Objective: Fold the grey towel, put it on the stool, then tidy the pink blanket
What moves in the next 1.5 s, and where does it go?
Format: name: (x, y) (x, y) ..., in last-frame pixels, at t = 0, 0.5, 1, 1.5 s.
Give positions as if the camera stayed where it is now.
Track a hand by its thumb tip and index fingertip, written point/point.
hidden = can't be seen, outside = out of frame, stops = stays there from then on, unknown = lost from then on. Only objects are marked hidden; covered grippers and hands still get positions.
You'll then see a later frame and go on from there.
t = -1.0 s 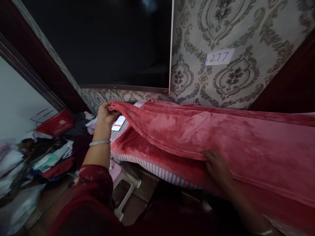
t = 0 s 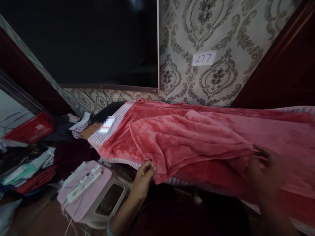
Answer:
pink fleece blanket: (221, 141) (207, 142) (206, 144) (204, 142)
left hand: (158, 166)/(153, 170) (157, 170)/(156, 170) (153, 168)/(152, 167) (145, 160)/(141, 154)

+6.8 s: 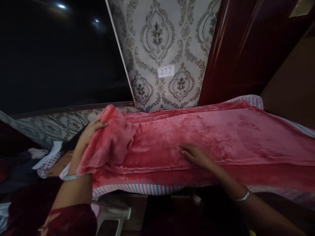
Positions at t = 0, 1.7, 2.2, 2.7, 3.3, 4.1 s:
pink fleece blanket: hidden (145, 139) (155, 141) (157, 141) (156, 140) (151, 140)
right hand: (181, 151)/(176, 147) (122, 113)/(120, 113) (139, 122)/(139, 123) (146, 124)/(148, 124) (152, 123)/(151, 121) (111, 170)/(109, 173)

